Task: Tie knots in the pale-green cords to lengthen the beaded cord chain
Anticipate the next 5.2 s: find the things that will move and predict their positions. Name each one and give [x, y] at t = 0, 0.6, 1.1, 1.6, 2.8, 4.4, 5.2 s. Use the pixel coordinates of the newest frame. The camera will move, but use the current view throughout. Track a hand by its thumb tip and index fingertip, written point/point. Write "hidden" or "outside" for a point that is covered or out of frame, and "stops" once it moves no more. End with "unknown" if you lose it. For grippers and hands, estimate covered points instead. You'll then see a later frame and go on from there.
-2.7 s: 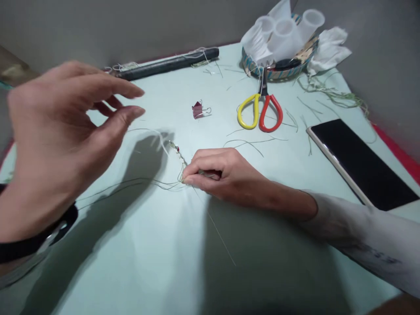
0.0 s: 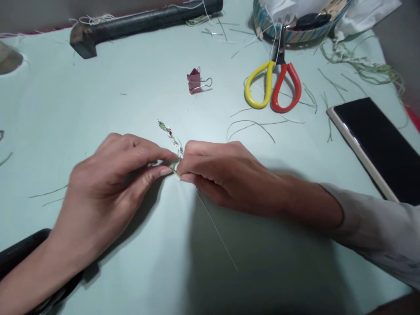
left hand: [164, 162]/[171, 161] [163, 178]/[184, 184] [107, 222]/[126, 221] [177, 178]/[185, 171] [164, 171]/[172, 174] [150, 139]/[155, 131] [109, 251]/[130, 246]
right hand: [187, 171]/[184, 183] [182, 170]/[188, 185] [186, 171]/[189, 187] [181, 170]/[188, 185] [187, 172]/[194, 188] [210, 176]/[200, 197] [190, 184]/[190, 194]

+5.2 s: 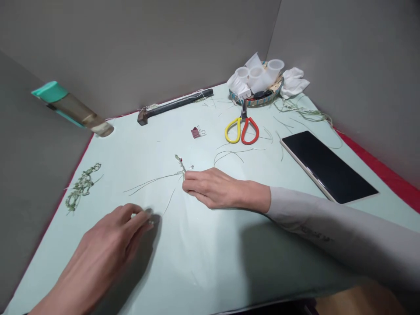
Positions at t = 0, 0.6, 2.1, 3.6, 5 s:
left hand: [148, 218]/[157, 223] [185, 187]/[186, 182] [185, 192]/[186, 192] [183, 182]/[179, 190] [181, 185]/[181, 191]
right hand: [192, 190]/[193, 198] [188, 189]/[184, 193] [206, 202]/[196, 214] [181, 179]/[178, 188] [189, 165]/[189, 168]

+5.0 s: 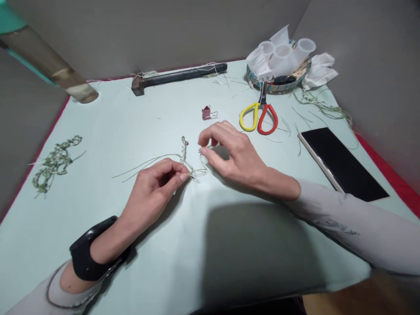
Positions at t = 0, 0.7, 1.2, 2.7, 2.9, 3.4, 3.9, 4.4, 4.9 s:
left hand: [189, 173]/[188, 178] [186, 172]/[186, 178] [183, 175]/[190, 183] [176, 199]/[191, 187] [176, 199]/[193, 187] [172, 215]/[198, 195] [173, 150]/[181, 149] [176, 150]/[183, 159] [174, 154]/[178, 159]
right hand: [202, 149]/[201, 153] [195, 171]/[198, 179] [206, 137]/[211, 144] [232, 195]/[226, 208] [213, 193]/[205, 186] [221, 201]/[200, 199] [197, 149]/[188, 153] [197, 146]/[193, 158] [199, 149]/[190, 155]

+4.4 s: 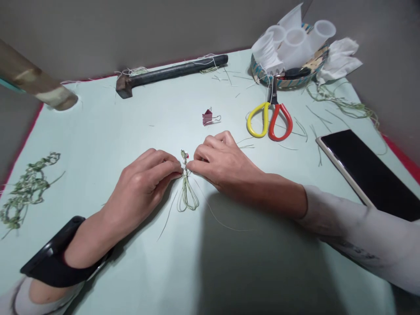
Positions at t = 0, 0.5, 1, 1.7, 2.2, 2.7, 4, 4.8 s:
pale-green beaded cord chain: [186, 173] [186, 173] [188, 173] [191, 172] [194, 172] [194, 172] [194, 179] hidden
left hand: [175, 167]/[183, 176] [172, 172]/[178, 178] [180, 175]/[186, 182] [174, 181]/[189, 178] [172, 192]/[191, 174] [171, 198]/[190, 175] [166, 257]/[189, 222] [130, 246]/[150, 231]
right hand: [199, 159]/[195, 171] [201, 162]/[191, 168] [198, 162]/[196, 175] [206, 167]/[202, 179] [215, 177]/[206, 184] [224, 189]/[212, 192] [263, 240]/[247, 249] unknown

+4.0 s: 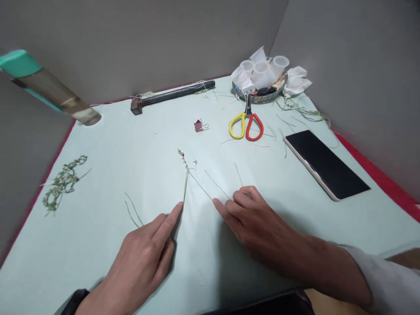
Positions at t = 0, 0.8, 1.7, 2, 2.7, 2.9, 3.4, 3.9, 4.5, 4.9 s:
left hand: [165, 231]/[183, 202] [139, 215]/[153, 210] [177, 173]/[179, 179] unknown

